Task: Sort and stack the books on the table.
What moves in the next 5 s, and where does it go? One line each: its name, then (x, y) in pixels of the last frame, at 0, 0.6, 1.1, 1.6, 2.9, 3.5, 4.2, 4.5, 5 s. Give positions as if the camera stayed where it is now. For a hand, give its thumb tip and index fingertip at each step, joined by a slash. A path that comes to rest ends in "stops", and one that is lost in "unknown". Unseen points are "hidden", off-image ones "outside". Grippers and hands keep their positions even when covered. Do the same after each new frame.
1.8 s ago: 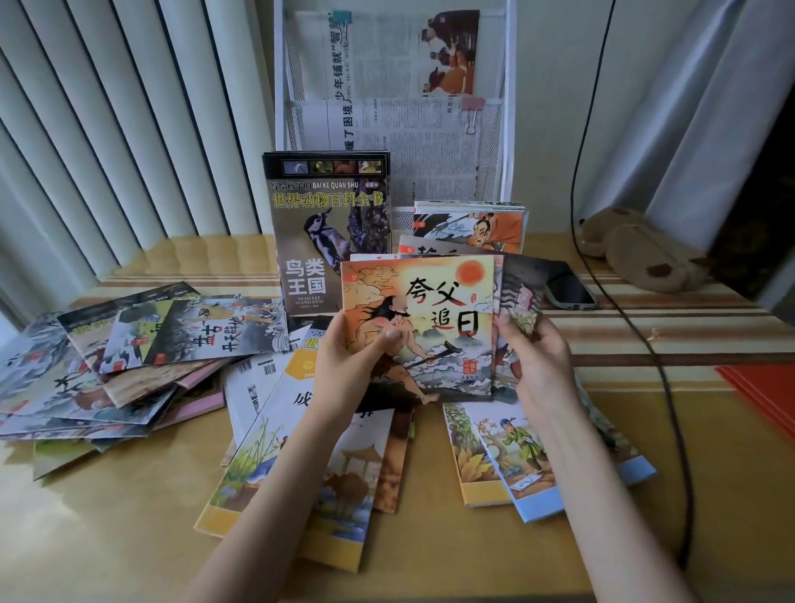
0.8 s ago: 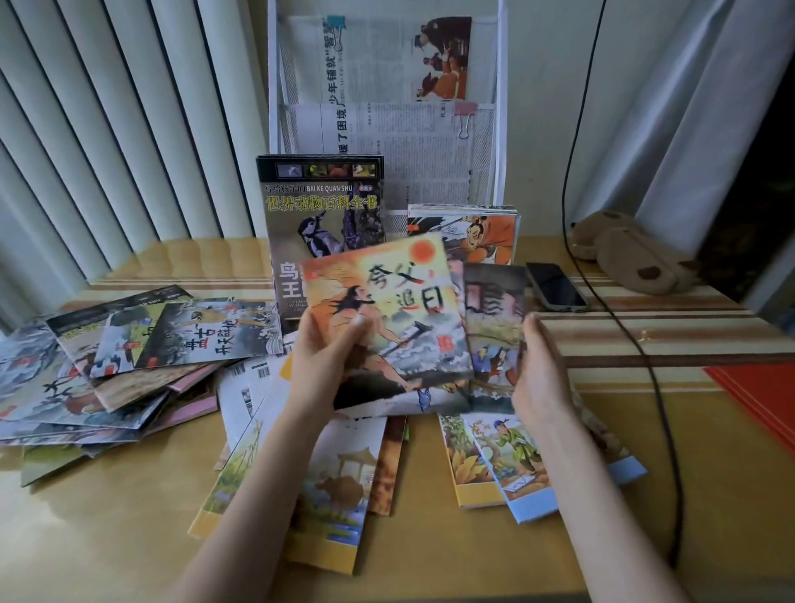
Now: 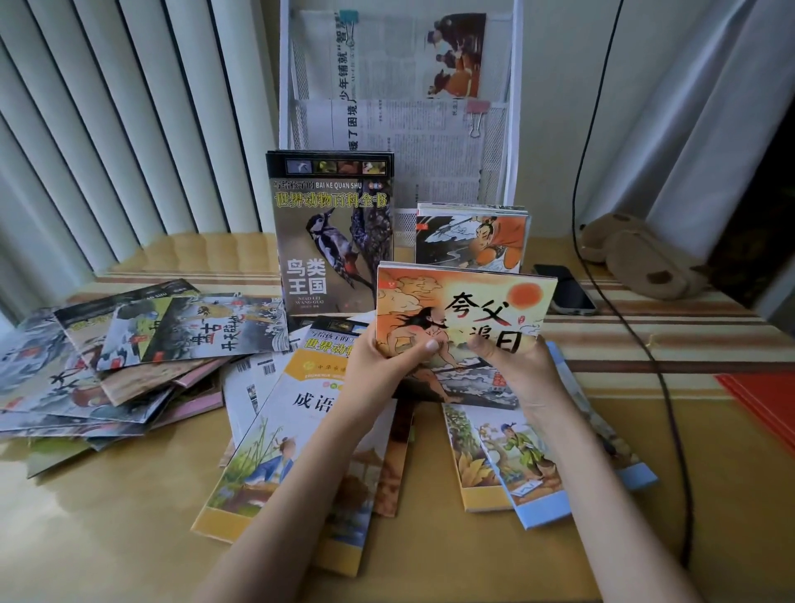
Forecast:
orange Kuafu picture book bundle: (460, 326) (481, 262) (466, 262) stops
blue idiom book: (537, 441) (537, 441) (537, 441) (533, 428) (559, 516) (559, 516) (559, 516) hidden hidden
yellow idiom story book: (298, 454) (298, 454) (298, 454) (298, 454) (325, 437) (532, 419) (527, 402) stops
lion cover animal book: (393, 460) (393, 460) (393, 460) (393, 460) (393, 460) (393, 460) (336, 400) (418, 275) (351, 201)
left hand: (437, 344)/(427, 328) (440, 262)/(413, 226) (413, 300)/(403, 248) (465, 384)/(456, 362) (293, 394)/(282, 355) (495, 399)/(463, 358) (306, 380)/(276, 349) (308, 307)/(319, 290) (362, 338)/(346, 327)
right hand: (467, 342)/(477, 314) (486, 263)/(528, 246) (489, 281)/(544, 247) (524, 380)/(557, 355) (342, 394)/(365, 363) (518, 378)/(524, 352) (381, 371)/(399, 355) (463, 272)/(470, 252) (398, 210)/(404, 201)

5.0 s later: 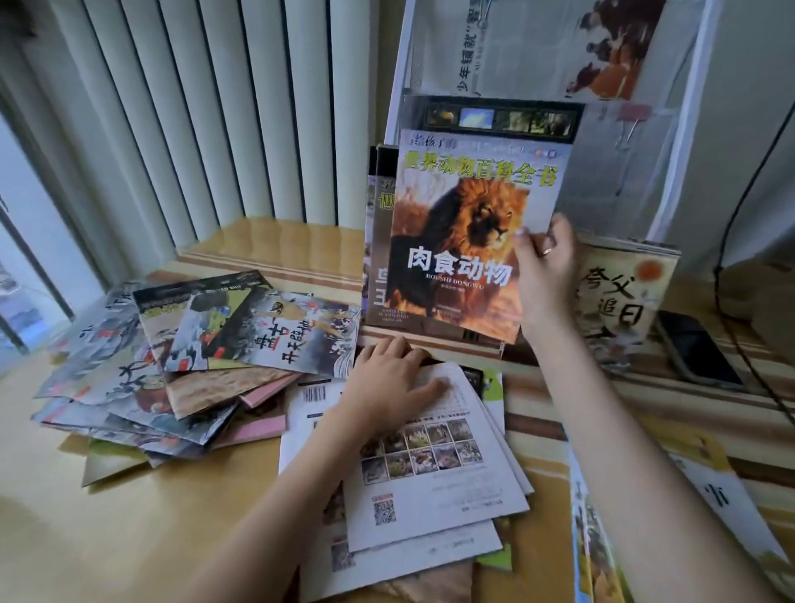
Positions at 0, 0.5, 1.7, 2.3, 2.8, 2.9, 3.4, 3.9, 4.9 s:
lion cover animal book: (472, 221) (439, 247) stops
dark Pangu picture book bundle: (292, 332) (292, 332) (265, 331) (247, 292) (363, 330) (422, 329) (590, 315) (605, 311) (600, 326)
left hand: (446, 377)/(425, 356) (423, 357)/(415, 342) (222, 345)/(190, 333) (231, 317)/(208, 300) (325, 315)/(296, 269) (393, 331)/(363, 286) (541, 382)/(509, 311) (502, 361)/(511, 314) (379, 437)/(377, 415)
right hand: (516, 234)/(525, 223) (442, 276)/(497, 223) (262, 370)/(278, 322) (278, 339)/(259, 311) (402, 300)/(438, 258) (464, 302)/(503, 263) (588, 353)/(658, 317) (563, 332)/(552, 323) (459, 411)/(452, 389)

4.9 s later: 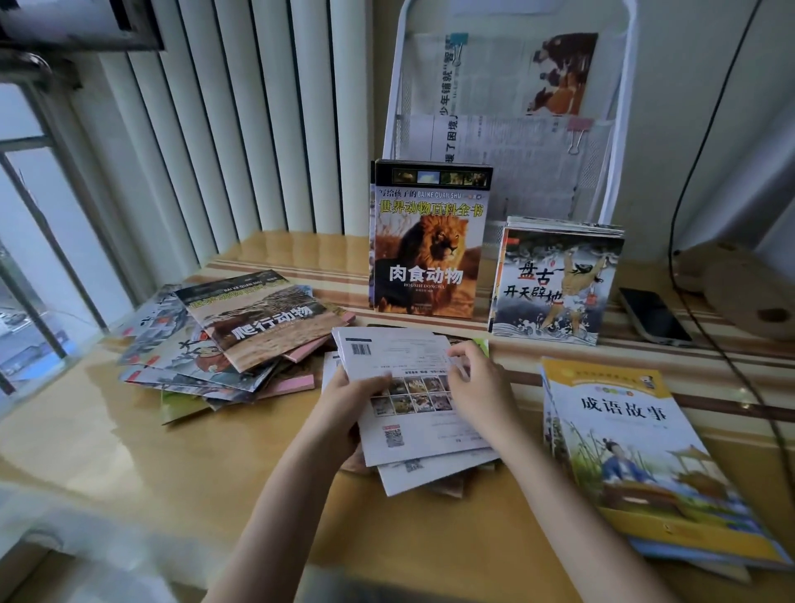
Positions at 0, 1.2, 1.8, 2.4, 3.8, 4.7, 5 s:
white-backed Houyi picture book bundle: (410, 400) (406, 389) (394, 353) (437, 322) (558, 285) stops
crocodile cover reptile book: (445, 485) (445, 485) (445, 485) (445, 485) (445, 485) (445, 485) (405, 403)
left hand: (389, 380)/(387, 365) (335, 360)/(338, 356) (346, 352)/(358, 348) (395, 291)/(365, 281) (546, 326)/(503, 273) (500, 323)/(486, 279) (419, 349)/(391, 320)
right hand: (452, 361)/(446, 346) (471, 390)/(458, 389) (446, 377)/(434, 334) (464, 321)/(472, 292) (564, 308)/(601, 295) (571, 303)/(603, 294) (508, 313)/(526, 293)

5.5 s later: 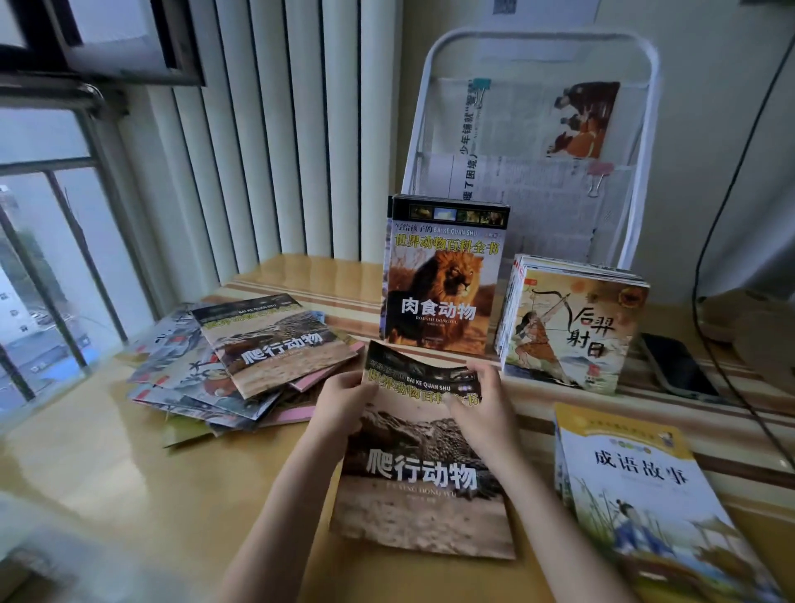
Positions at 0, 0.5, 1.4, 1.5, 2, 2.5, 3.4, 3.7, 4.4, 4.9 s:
crocodile cover reptile book: (422, 450) (406, 418) (391, 426) (374, 422) (334, 408) (341, 390) (451, 256) (442, 269) (441, 271) (442, 277)
crocodile cover reptile book: (271, 342) (269, 339) (306, 383) (307, 365) (329, 453) (338, 505) hidden hidden hidden hidden
green idiom story book: (480, 486) (480, 486) (480, 486) (480, 486) (480, 486) (480, 486) (480, 486) (480, 486) (480, 486) (440, 447)
left hand: (374, 387)/(384, 382) (313, 351)/(312, 330) (350, 487)/(346, 434) (310, 468)/(310, 404) (228, 388)/(298, 393) (308, 428)/(308, 388) (396, 318)/(377, 268) (394, 344)/(368, 297) (393, 353)/(372, 313) (409, 388)/(405, 367)
right hand: (443, 393)/(464, 364) (448, 376)/(457, 353) (431, 400)/(441, 368) (421, 407)/(432, 373) (377, 403)/(406, 354) (394, 380)/(420, 348) (474, 310)/(515, 280) (456, 351)/(467, 295) (455, 360)/(474, 319) (450, 396)/(469, 360)

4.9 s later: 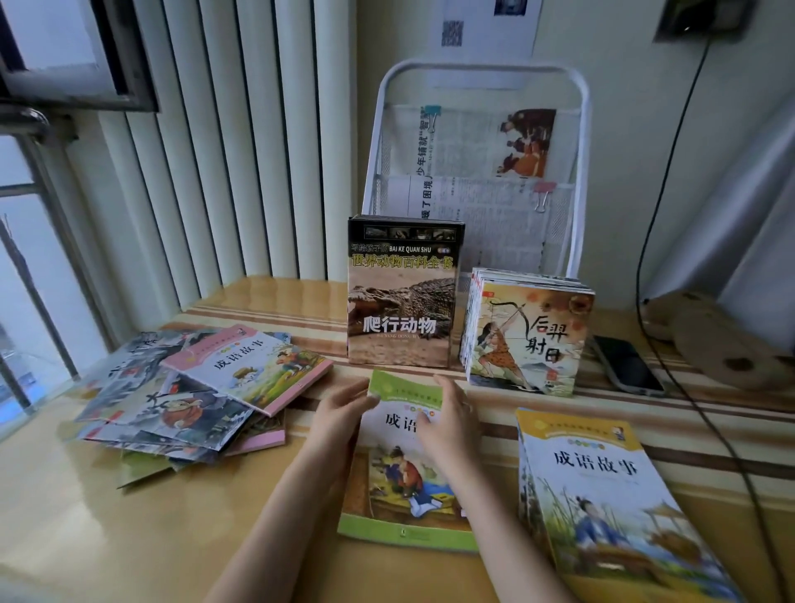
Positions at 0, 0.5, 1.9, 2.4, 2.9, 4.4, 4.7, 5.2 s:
blue idiom book: hidden outside (429, 548) (429, 546) (429, 546) hidden hidden hidden
green idiom story book: (410, 460) (504, 425) (413, 458) (409, 460) (415, 465) hidden hidden hidden
pink idiom story book: (248, 367) (248, 367) (248, 367) (246, 364) (358, 359) (413, 423) stops
dark Nuwa picture book bundle: (174, 410) (174, 410) (174, 410) (174, 410) (174, 410) (203, 385) (197, 377) (212, 354)
left hand: (378, 404)/(374, 383) (456, 386)/(444, 358) (319, 400)/(321, 409) (272, 382)/(291, 388) (338, 395)/(352, 425) (124, 412)/(59, 426) (182, 361)/(164, 364) (188, 381)/(184, 372)
right hand: (419, 409)/(436, 372) (504, 359)/(497, 345) (412, 421)/(430, 385) (414, 419)/(423, 389) (481, 371)/(438, 382) (235, 365)/(247, 349) (233, 357)/(240, 359) (256, 308)/(278, 294)

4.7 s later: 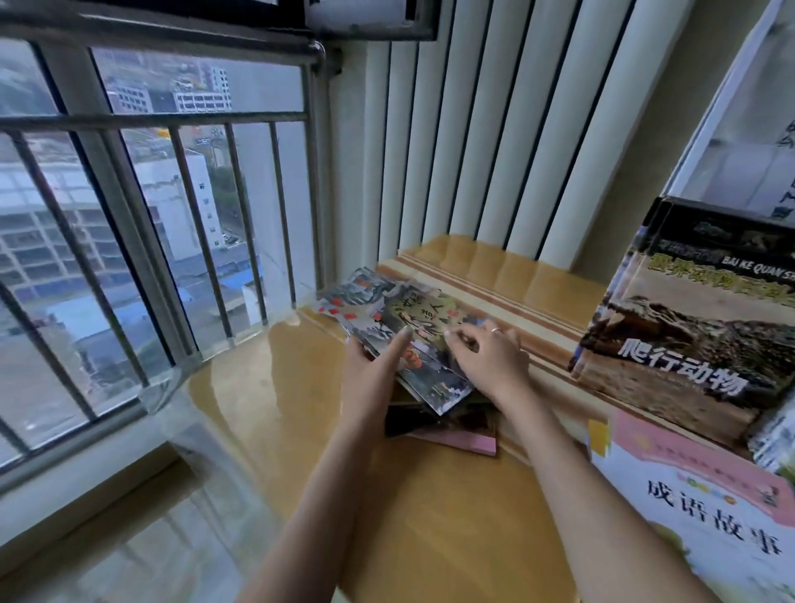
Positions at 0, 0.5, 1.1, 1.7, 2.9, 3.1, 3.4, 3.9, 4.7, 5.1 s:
dark Nuwa picture book bundle: (416, 342) (445, 323) (475, 324) (468, 324) outside outside outside stops
green idiom crossword book: hidden hidden (471, 378) (471, 378) (471, 378) (471, 378) (471, 378) (427, 351) (769, 523) (728, 576)
left hand: (416, 326)/(393, 320) (418, 351)/(408, 333) (442, 306)/(411, 283) (450, 333)/(404, 292) outside/(779, 391) outside/(780, 379) (582, 358)/(576, 337) (418, 362)/(365, 328) (616, 496)/(639, 468) (494, 404)/(480, 367)
right hand: (448, 330)/(449, 331) (502, 289)/(518, 275) (561, 279)/(520, 303) (511, 281)/(531, 279) outside outside outside (454, 373)/(470, 353) (786, 445)/outside (687, 446)/(718, 382)

